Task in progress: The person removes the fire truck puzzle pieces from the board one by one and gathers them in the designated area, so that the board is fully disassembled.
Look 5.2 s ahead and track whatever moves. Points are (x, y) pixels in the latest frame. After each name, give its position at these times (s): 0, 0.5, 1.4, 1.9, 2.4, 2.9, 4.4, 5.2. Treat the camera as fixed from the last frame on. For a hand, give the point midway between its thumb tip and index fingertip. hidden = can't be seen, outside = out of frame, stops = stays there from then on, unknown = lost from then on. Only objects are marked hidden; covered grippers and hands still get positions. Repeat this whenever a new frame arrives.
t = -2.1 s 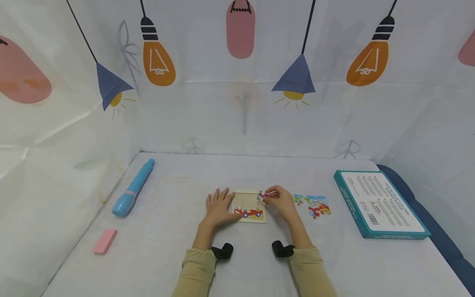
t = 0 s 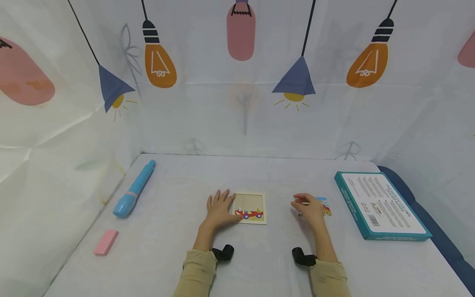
red and yellow corner puzzle piece with wheel: (259, 216) (259, 216) (259, 216) (261, 212) (282, 206) (304, 211) (327, 224) hidden
right hand: (296, 202) (280, 202) (258, 217) (261, 214) (285, 205) (310, 209) (331, 221) (300, 207)

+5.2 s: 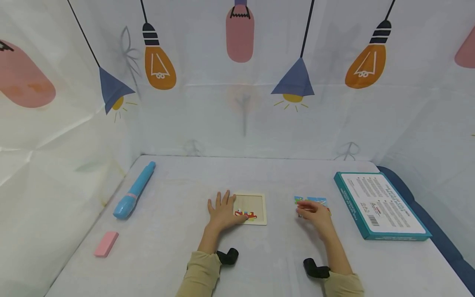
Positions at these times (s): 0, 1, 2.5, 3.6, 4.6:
red and yellow edge puzzle piece with blue wheel: (250, 216) (250, 216) (260, 212) (304, 222) (312, 225)
right hand: (300, 208) (260, 210) (266, 213) (311, 223) (311, 217)

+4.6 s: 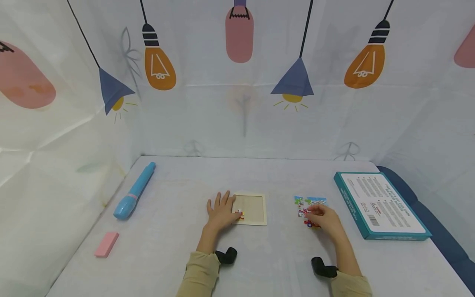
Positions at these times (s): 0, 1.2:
right hand: (311, 217) (270, 208)

